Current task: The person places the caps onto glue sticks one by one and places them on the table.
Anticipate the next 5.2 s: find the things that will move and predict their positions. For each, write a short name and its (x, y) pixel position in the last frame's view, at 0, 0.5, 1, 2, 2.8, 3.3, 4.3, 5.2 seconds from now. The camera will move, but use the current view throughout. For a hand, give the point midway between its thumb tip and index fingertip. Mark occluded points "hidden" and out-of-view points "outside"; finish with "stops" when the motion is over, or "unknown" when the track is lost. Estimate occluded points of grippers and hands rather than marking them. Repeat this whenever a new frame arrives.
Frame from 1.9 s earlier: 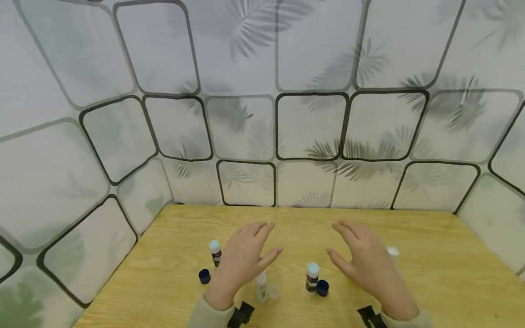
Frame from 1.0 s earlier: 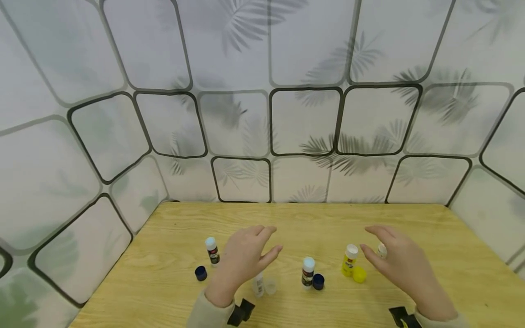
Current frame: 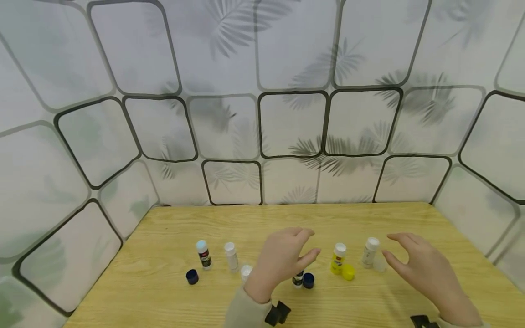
white glue stick: (370, 252) (370, 252) (370, 252) (370, 252) (374, 249) (377, 239) (308, 243) (291, 238)
left hand: (317, 241) (355, 241) (379, 238) (376, 242) (374, 248) (379, 236) (309, 238) (294, 238)
right hand: (385, 245) (392, 243) (398, 241) (402, 241) (401, 241) (399, 241) (368, 229) (371, 251)

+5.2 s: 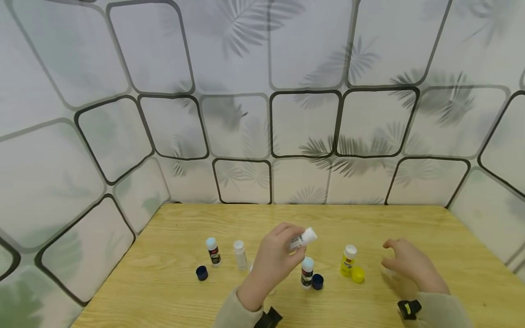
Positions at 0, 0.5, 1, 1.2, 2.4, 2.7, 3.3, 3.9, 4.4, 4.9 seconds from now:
clear glue stick cap: (391, 267) (390, 266) (389, 249) (378, 243) (325, 240) (324, 240) (319, 242) (319, 242) (319, 242) (321, 236)
left hand: (305, 239) (305, 240) (304, 239) (304, 239) (305, 244) (306, 246) (308, 248) stops
right hand: (382, 254) (388, 266) (380, 248) (370, 242) (320, 241) (321, 242) (317, 244) (316, 244) (317, 242) (320, 234)

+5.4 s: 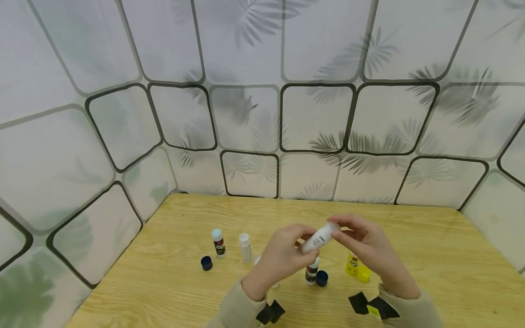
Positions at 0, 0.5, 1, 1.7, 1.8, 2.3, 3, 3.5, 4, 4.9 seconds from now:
white glue stick: (317, 240) (317, 239) (315, 235) (315, 234) (315, 234) (317, 233) (346, 224) (359, 220) (371, 221) (376, 228)
clear glue stick cap: (332, 229) (326, 225) (324, 221) (323, 222) (323, 222) (326, 221) (359, 211) (372, 208) (380, 210) (381, 218)
right hand: (330, 226) (326, 224) (323, 224) (319, 226) (319, 226) (322, 225) (353, 214) (367, 211) (376, 212) (379, 218)

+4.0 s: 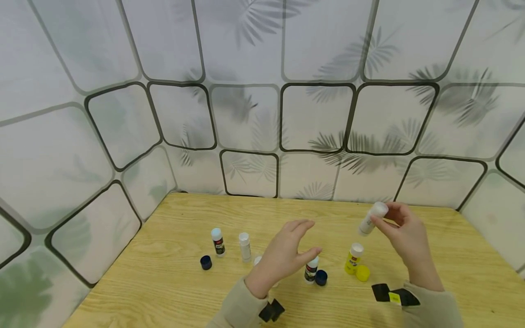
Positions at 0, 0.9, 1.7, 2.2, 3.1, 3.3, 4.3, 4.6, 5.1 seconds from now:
white glue stick: (371, 220) (375, 228) (374, 237) stops
clear glue stick cap: (380, 210) (381, 218) (380, 226) stops
right hand: (376, 212) (378, 218) (378, 226) (377, 228) (377, 227) (377, 226) (392, 225) (396, 232) (393, 234)

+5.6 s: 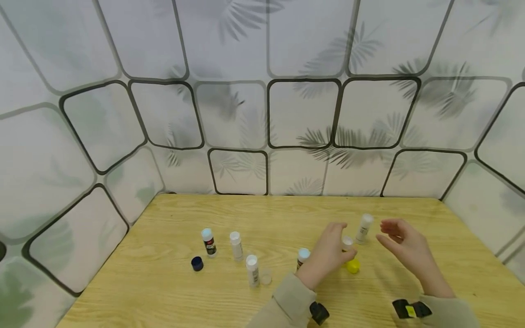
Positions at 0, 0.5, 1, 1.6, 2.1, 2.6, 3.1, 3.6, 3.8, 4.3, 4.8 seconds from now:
yellow glue stick: (345, 248) (345, 248) (345, 248) (346, 246) (350, 243) (337, 245) (317, 245) (301, 239) (300, 238) stops
left hand: (351, 237) (349, 247) (346, 250) (348, 248) (352, 246) (341, 244) (320, 241) (304, 236) (302, 234) (303, 237) (302, 232)
right hand: (378, 227) (378, 227) (378, 227) (377, 227) (377, 228) (372, 230) (352, 228) (342, 237) (343, 247) (350, 265) (352, 266)

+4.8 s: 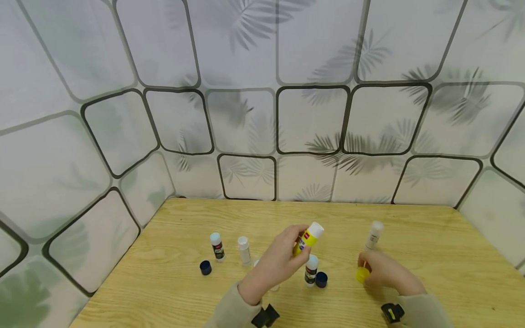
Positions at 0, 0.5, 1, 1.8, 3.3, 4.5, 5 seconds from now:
yellow glue stick: (308, 239) (307, 239) (308, 239) (311, 241) (313, 246) stops
yellow glue stick cap: (363, 273) (358, 266) (342, 248) (332, 240) (336, 239) (330, 242) (330, 242)
left hand: (310, 237) (308, 237) (307, 239) (309, 243) (314, 246) stops
right hand: (362, 274) (355, 268) (338, 250) (327, 242) (333, 239) (328, 243) (329, 242)

